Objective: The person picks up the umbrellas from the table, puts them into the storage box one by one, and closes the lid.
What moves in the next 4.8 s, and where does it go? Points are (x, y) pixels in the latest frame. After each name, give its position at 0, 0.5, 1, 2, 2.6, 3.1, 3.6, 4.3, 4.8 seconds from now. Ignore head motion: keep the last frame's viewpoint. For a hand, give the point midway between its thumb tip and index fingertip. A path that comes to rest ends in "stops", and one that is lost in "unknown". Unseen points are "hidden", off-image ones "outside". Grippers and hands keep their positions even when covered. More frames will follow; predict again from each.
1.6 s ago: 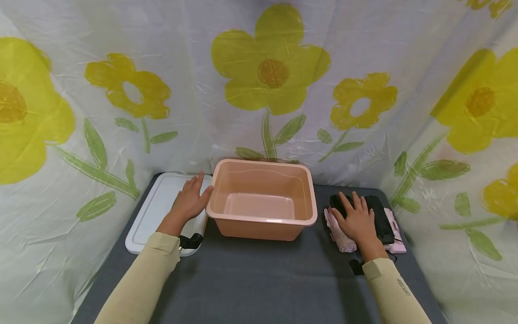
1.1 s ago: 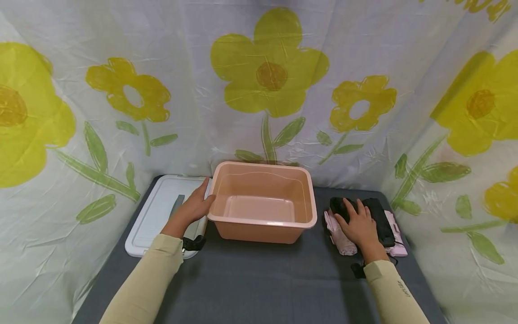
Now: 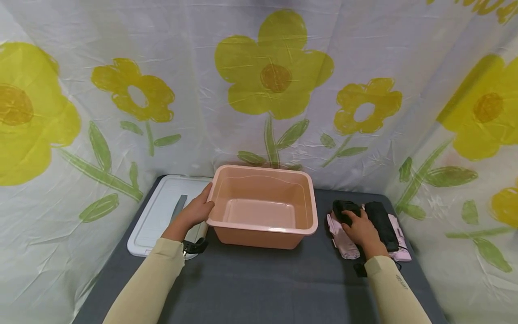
black folded umbrella with loose fabric: (349, 217) (348, 218) (349, 217) (353, 218) (358, 215) (353, 208) (344, 198) (329, 188) (316, 182)
right hand: (338, 217) (339, 218) (339, 216) (345, 209) (348, 198) (343, 190) (334, 182) (318, 172) (304, 167)

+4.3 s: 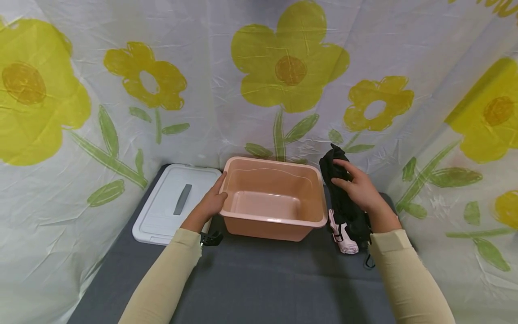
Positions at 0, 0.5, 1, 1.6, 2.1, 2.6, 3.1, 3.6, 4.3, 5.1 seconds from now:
black folded umbrella with loose fabric: (338, 184) (326, 177) (315, 172) (299, 166) (286, 166) (277, 171) (268, 178) (263, 183) (256, 189) (249, 193)
right hand: (327, 168) (314, 162) (302, 157) (284, 153) (272, 156) (262, 162) (252, 170) (247, 177) (242, 184) (238, 187)

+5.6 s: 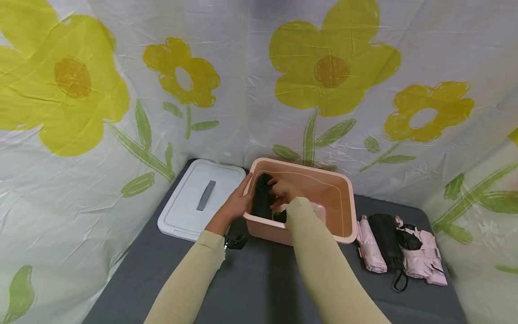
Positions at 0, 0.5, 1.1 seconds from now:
right hand: (265, 188) (268, 186) (278, 181)

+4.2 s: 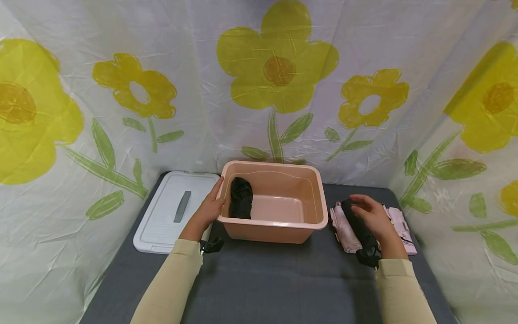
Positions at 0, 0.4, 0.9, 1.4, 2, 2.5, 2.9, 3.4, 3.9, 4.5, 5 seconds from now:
black tightly rolled umbrella: (358, 224) (358, 224) (358, 224) (358, 221) (357, 220) (358, 220) (360, 221) (362, 219) (360, 216) (353, 209) (345, 202)
right hand: (345, 201) (348, 207) (348, 212) (346, 215) (341, 217) (341, 217) (345, 214) (349, 209) (348, 203) (343, 195) (337, 189)

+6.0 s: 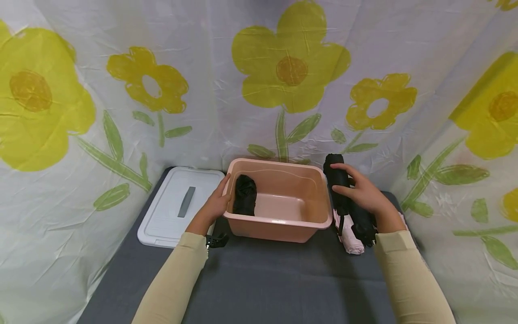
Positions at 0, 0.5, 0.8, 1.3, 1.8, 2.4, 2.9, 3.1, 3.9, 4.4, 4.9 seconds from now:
black tightly rolled umbrella: (338, 184) (327, 176) (318, 173) (304, 170) (293, 174) (283, 180) (277, 184) (276, 185) (275, 190) (273, 194) (270, 197)
right hand: (326, 176) (313, 169) (304, 167) (289, 166) (278, 172) (267, 181) (262, 186) (261, 187) (259, 189) stops

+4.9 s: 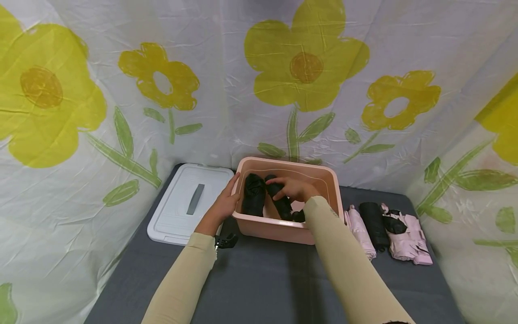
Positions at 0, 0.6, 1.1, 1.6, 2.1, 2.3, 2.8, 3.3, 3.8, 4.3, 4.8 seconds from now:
right hand: (265, 190) (270, 188) (274, 188) (283, 188) (295, 186) (303, 186) (327, 191) (344, 196) (353, 203) (354, 211) (351, 219)

